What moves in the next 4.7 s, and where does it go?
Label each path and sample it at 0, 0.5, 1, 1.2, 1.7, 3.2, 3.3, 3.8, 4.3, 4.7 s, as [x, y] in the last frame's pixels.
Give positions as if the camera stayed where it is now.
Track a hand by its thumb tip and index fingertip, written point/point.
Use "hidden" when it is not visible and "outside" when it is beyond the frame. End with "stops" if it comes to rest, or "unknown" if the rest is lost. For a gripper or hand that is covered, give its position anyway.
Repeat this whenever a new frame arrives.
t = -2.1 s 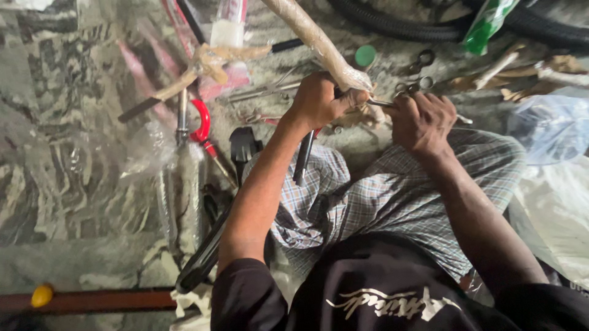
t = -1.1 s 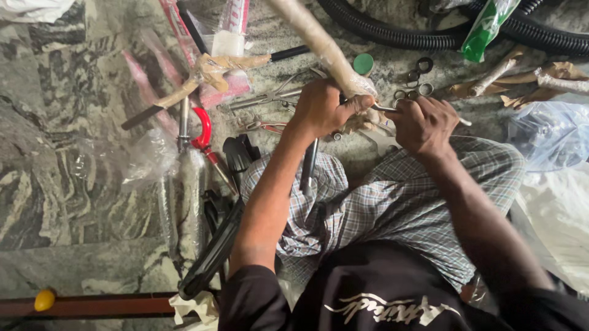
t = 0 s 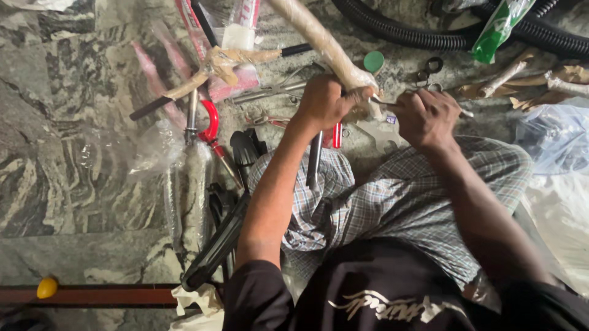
paper-wrapped handlebar with black stem: [348, 73] [346, 68] [344, 64] [343, 67] [334, 72] [352, 68] [348, 72] [348, 73] [341, 77] [329, 76]
long metal ring spanner: [419, 108] [437, 95] [421, 98] [425, 106] [412, 99] [443, 94] [439, 97] [423, 106] [434, 91] [423, 92]
left hand: [371, 89]/[365, 83] [371, 89]/[356, 90] [365, 86]/[361, 84] [366, 83]/[360, 77] [355, 93]/[352, 85] [372, 91]/[355, 97] [369, 90]/[361, 83] [368, 93]/[361, 90] [365, 92]/[354, 82] [352, 90]/[346, 84]
right hand: [390, 99]/[403, 99] [404, 99]/[423, 102] [393, 93]/[409, 92] [397, 104]/[411, 105] [388, 107]/[398, 105] [412, 103]/[438, 109] [404, 103]/[426, 101] [394, 103]/[409, 98] [390, 104]/[420, 96] [387, 92]/[411, 94]

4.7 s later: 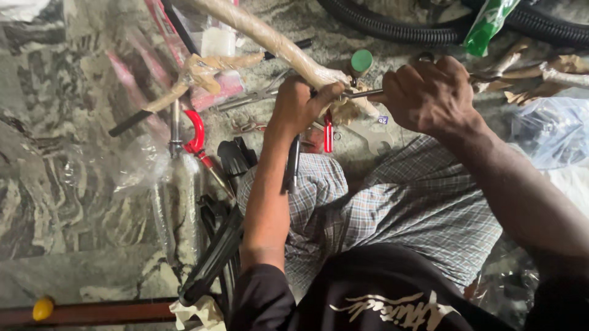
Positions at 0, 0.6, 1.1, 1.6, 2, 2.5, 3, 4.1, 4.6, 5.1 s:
paper-wrapped handlebar with black stem: [316, 74] [302, 73] [309, 79] [301, 80] [302, 76] [300, 75] [295, 66] [334, 61] [348, 60] [340, 63]
long metal ring spanner: [414, 87] [409, 95] [392, 99] [393, 97] [407, 96] [392, 94] [390, 85] [428, 77] [448, 78] [440, 77]
left hand: [341, 89]/[333, 81] [329, 82]/[329, 76] [331, 89]/[336, 83] [323, 86]/[327, 83] [327, 86]/[328, 82] [322, 86]/[326, 88] [318, 78]/[322, 81] [354, 82]/[347, 73] [370, 78]/[350, 93] [370, 83]/[359, 72]
right hand: [377, 89]/[403, 90] [380, 101]/[417, 101] [362, 101]/[375, 96] [372, 99]/[395, 97] [387, 99]/[412, 105] [372, 92]/[385, 94] [373, 90]/[392, 94] [403, 67]/[417, 69] [407, 85]/[442, 85] [406, 89]/[437, 76]

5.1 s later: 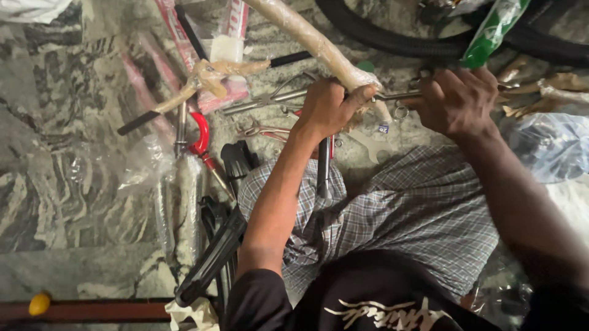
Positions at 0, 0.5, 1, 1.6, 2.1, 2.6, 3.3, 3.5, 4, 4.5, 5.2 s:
paper-wrapped handlebar with black stem: [348, 74] [365, 68] [363, 67] [368, 67] [364, 69] [372, 68] [365, 67] [365, 68] [364, 70] [350, 70] [354, 71]
long metal ring spanner: [440, 92] [460, 96] [452, 87] [454, 91] [446, 94] [462, 102] [454, 94] [448, 96] [457, 90] [441, 90] [440, 96]
left hand: [375, 91]/[364, 85] [387, 89]/[362, 99] [386, 84]/[363, 97] [392, 85]/[372, 88] [386, 84]/[373, 81] [393, 86]/[364, 91] [388, 84]/[364, 94] [389, 85]/[370, 92] [384, 88]/[365, 91] [371, 87]/[357, 90] [375, 88]/[360, 94]
right hand: [408, 102]/[437, 91] [422, 105]/[461, 106] [413, 99]/[439, 90] [416, 95]/[441, 91] [419, 90]/[442, 93] [429, 109]/[462, 117] [416, 90]/[433, 80] [411, 94]/[430, 91] [420, 100]/[453, 106] [407, 97]/[430, 90] [404, 95]/[428, 97]

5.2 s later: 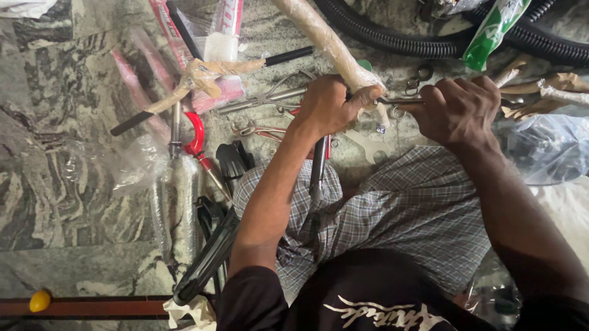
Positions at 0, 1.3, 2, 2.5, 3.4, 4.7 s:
paper-wrapped handlebar with black stem: [354, 74] [358, 89] [362, 82] [361, 79] [357, 77] [355, 79]
long metal ring spanner: [444, 101] [445, 115] [447, 106] [446, 103] [444, 102] [440, 101]
left hand: [376, 93]/[360, 97] [383, 111]/[367, 105] [384, 101]/[369, 100] stops
right hand: [406, 99]/[431, 101] [406, 112]/[429, 112] [407, 110]/[436, 108] [404, 110]/[433, 105] [404, 107]/[430, 103] [411, 99]/[429, 105]

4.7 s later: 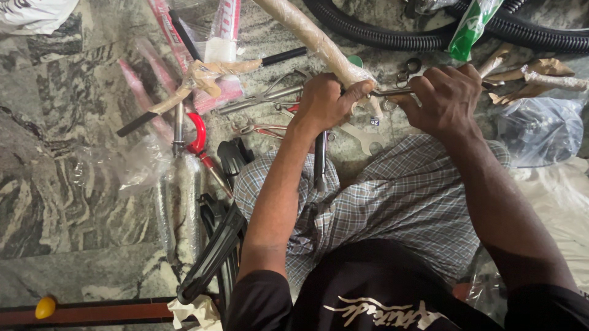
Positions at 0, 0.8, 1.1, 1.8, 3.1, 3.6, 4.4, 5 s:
right hand: [403, 90]/[420, 94] [393, 95]/[421, 97] [392, 98]/[421, 96] [394, 96]/[421, 97] [402, 93]/[423, 95] [397, 97]/[420, 91] stops

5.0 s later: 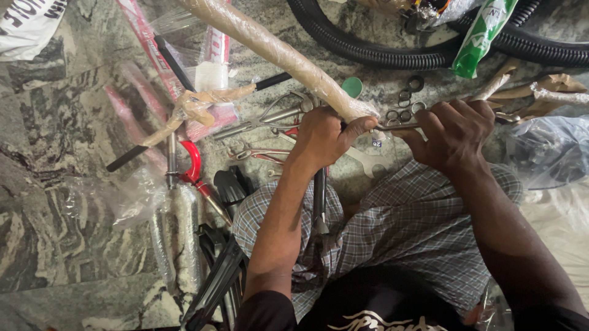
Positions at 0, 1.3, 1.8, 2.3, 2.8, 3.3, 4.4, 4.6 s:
paper-wrapped handlebar with black stem: [346, 106] [350, 105] [353, 107] [353, 109] [358, 107] [361, 109] [362, 99] [364, 98]
left hand: [373, 125]/[359, 119] [376, 123]/[363, 118] [379, 126]/[361, 118] [379, 129]/[367, 119] [384, 130]/[367, 121] [388, 129]/[372, 120] [388, 117]/[372, 111] [389, 119]/[372, 113]

